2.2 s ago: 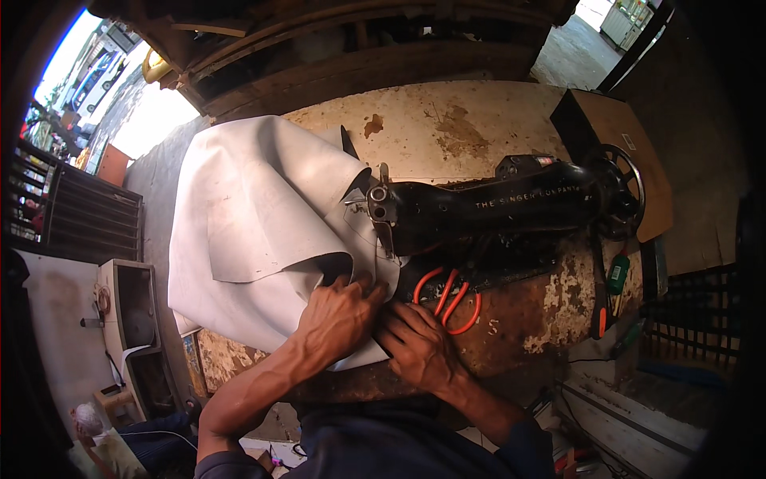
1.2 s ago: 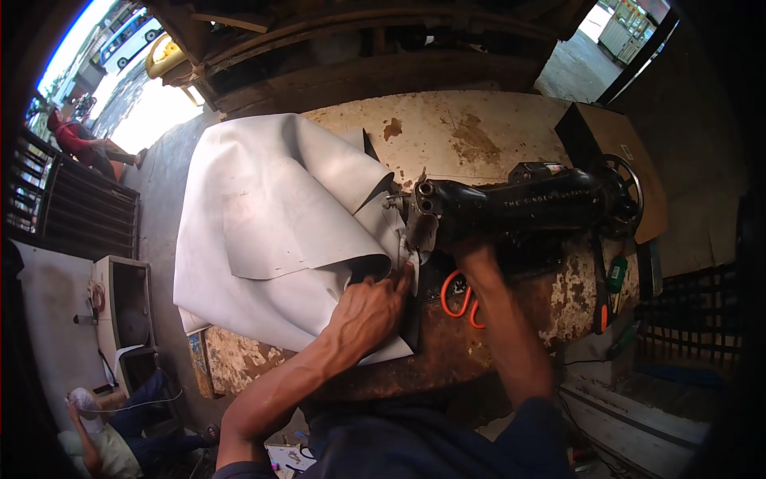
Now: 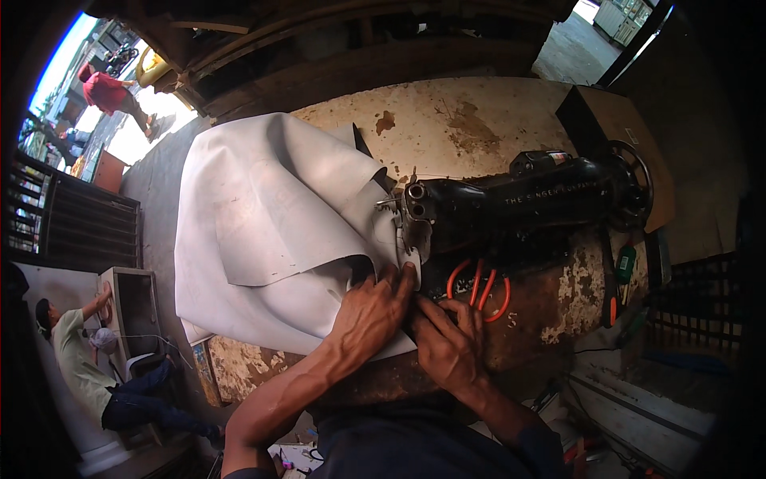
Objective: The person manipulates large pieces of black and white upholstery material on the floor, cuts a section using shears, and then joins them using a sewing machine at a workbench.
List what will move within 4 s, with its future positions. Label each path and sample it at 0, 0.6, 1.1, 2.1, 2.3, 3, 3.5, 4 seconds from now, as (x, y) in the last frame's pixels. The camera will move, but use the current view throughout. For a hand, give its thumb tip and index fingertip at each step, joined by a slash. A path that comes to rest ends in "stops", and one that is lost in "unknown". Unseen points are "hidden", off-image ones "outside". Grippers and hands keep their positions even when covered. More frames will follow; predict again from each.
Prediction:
white and black upholstery material: (291, 234) (293, 232) (292, 232) (266, 233) (280, 287) (293, 256) (302, 263) (300, 261)
left hand: (395, 298)/(405, 263) (394, 300)/(409, 271) (398, 298)/(408, 271) (333, 349)/(336, 334) (351, 454)/(368, 441) (365, 313)/(383, 230) (386, 343)/(394, 325) (393, 348)/(402, 330)
right hand: (424, 329)/(417, 316) (424, 324)/(416, 311) (425, 329)/(418, 319) (427, 307)/(422, 294) (436, 315)/(433, 308) (401, 400)/(379, 377) (425, 392)/(410, 378) (437, 380)/(420, 368)

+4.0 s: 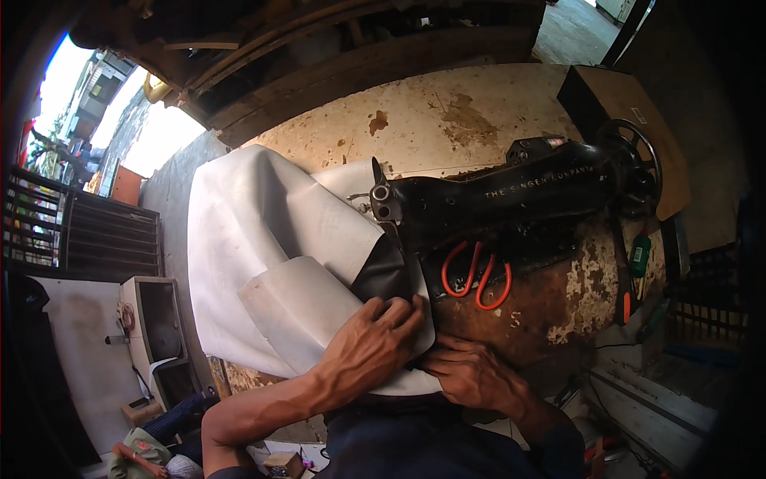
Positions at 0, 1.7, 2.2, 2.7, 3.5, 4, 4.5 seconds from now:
white and black upholstery material: (302, 263) (291, 251) (284, 246) (276, 249) (283, 245) (298, 263) (314, 326)
left hand: (394, 349)/(404, 330) (395, 309)/(415, 283) (391, 289)/(409, 268) (389, 269)/(390, 232) (330, 348)/(334, 328) (294, 293)/(310, 253) (333, 461)/(345, 449)
right hand: (440, 381)/(422, 368) (424, 367)/(406, 347) (423, 353)/(404, 332) (422, 347)/(401, 326) (417, 354)/(403, 334) (448, 348)/(438, 348) (455, 361)/(450, 347)

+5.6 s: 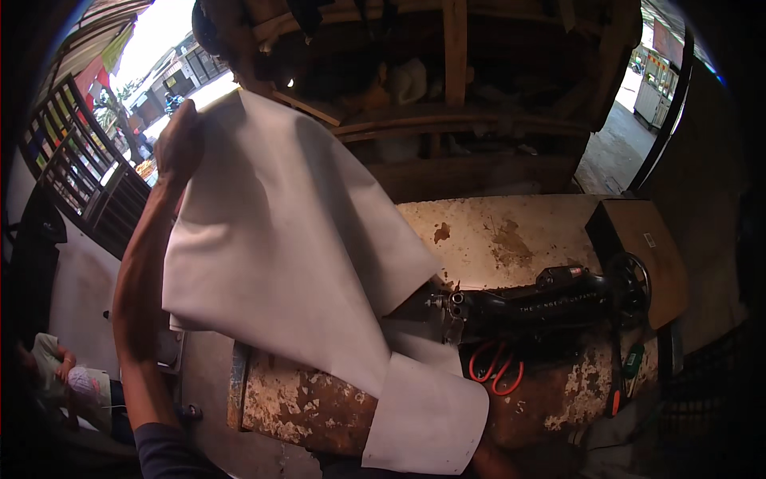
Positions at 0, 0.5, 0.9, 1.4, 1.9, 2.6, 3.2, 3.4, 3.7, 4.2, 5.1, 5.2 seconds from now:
white and black upholstery material: (311, 269) (323, 387) (325, 378) (351, 375) (352, 383) (355, 383) (348, 377) (348, 385) (361, 382) (348, 384) stops
left hand: (186, 129)/(183, 125) (155, 389)/(148, 379) (388, 478)/(435, 465) (366, 417)/(388, 405) (363, 429)/(398, 417) (344, 443)/(389, 429) (381, 408)/(423, 402) (391, 401)/(443, 383) (369, 416)/(435, 379) (401, 383)/(420, 367) (383, 402)/(435, 383) (379, 403)/(431, 387)
right hand: (428, 426)/(424, 405) (418, 439)/(414, 415) (416, 449)/(413, 424) outside/(423, 457) outside/(426, 455) (450, 464)/(450, 445) (434, 455)/(422, 438) (439, 457)/(430, 441) (450, 455)/(433, 442) (432, 456)/(431, 427) (441, 455)/(426, 443) (440, 456)/(424, 444)

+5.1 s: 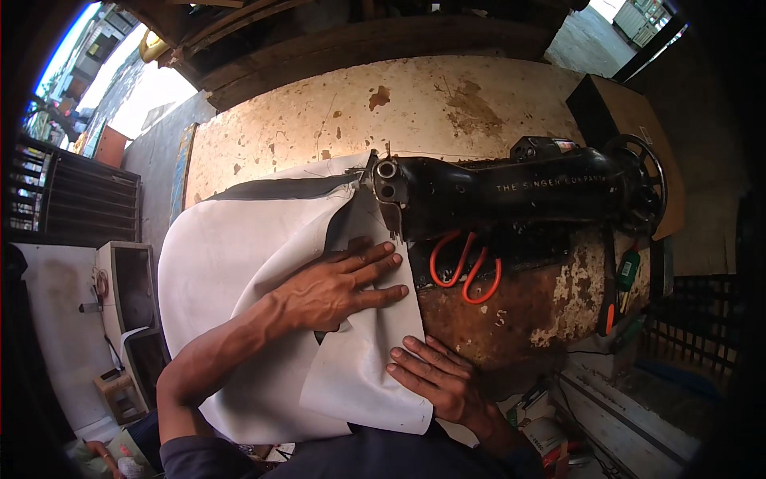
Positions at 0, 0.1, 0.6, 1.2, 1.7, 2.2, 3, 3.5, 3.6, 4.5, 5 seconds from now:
white and black upholstery material: (299, 299) (302, 299) (298, 299) (297, 300) (294, 296) (294, 280) (287, 267) (292, 258) (292, 257) (289, 260) (285, 241)
left hand: (343, 314)/(400, 288) (337, 316)/(396, 293) (330, 324)/(387, 299) (342, 313)/(403, 303) (351, 314)/(405, 301) (355, 297)/(401, 284) (351, 260)/(397, 256) (331, 287)/(381, 285) (324, 318)/(368, 309) (354, 311)/(389, 284) (356, 291)/(390, 264)
right hand: (414, 380)/(395, 366) (413, 382)/(393, 367) (410, 384)/(389, 369) (413, 388)/(387, 372) (416, 385)/(388, 371) (413, 371)/(384, 356) (399, 351)/(386, 331) (407, 340)/(381, 316) (402, 344)/(375, 320) (399, 362)/(376, 335) (404, 340)/(378, 311)

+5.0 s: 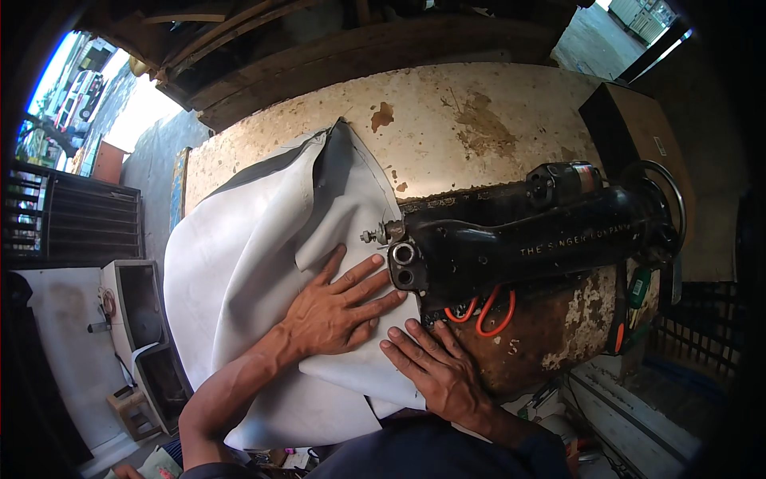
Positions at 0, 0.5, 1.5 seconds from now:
white and black upholstery material: (291, 278) (288, 265) (273, 304)
left hand: (368, 323)/(401, 296) (366, 302)/(397, 284) (390, 378)/(388, 329)
right hand: (417, 370)/(391, 344) (416, 347)/(389, 323) (412, 316)/(395, 288)

